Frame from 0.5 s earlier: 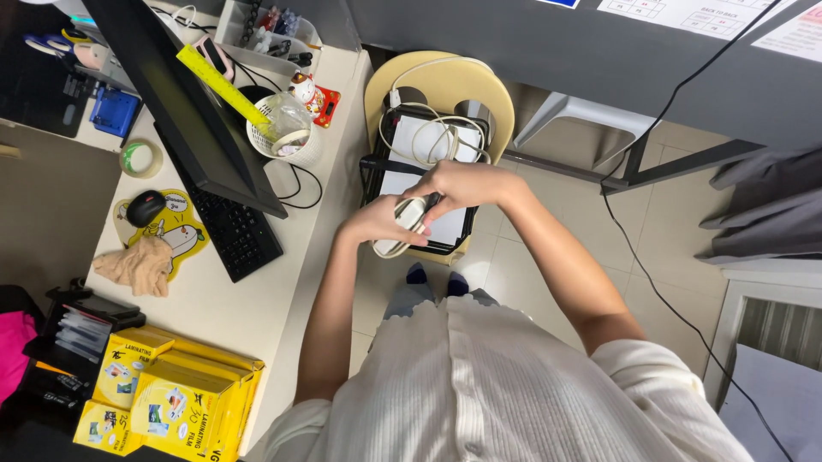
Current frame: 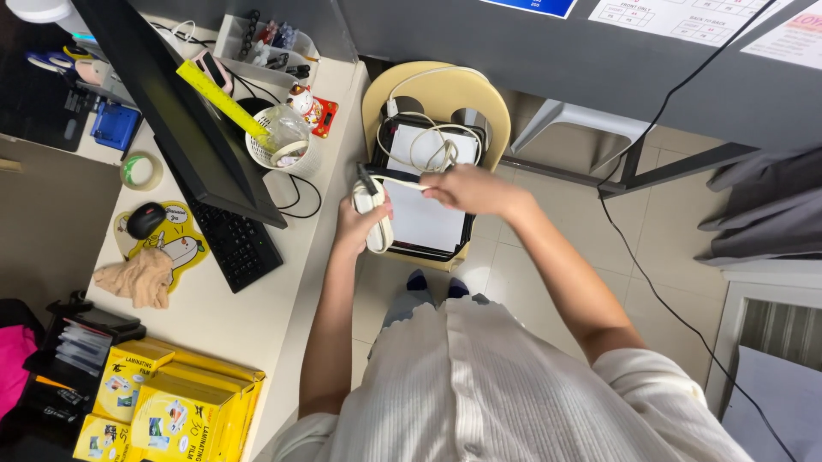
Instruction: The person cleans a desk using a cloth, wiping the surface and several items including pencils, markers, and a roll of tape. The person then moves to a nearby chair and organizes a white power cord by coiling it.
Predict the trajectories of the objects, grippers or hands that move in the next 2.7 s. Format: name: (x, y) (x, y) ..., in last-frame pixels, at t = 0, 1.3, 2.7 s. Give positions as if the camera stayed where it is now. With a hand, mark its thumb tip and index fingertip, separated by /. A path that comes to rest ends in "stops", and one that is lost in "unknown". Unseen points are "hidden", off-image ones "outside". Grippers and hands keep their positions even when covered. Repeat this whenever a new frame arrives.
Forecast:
white power cord: (375, 214) (350, 170) (344, 170)
left hand: (393, 210)/(387, 200) (360, 162)/(344, 136) (305, 155)/(306, 133)
right hand: (425, 197)/(428, 194) (439, 180)/(432, 150) (393, 205)/(381, 185)

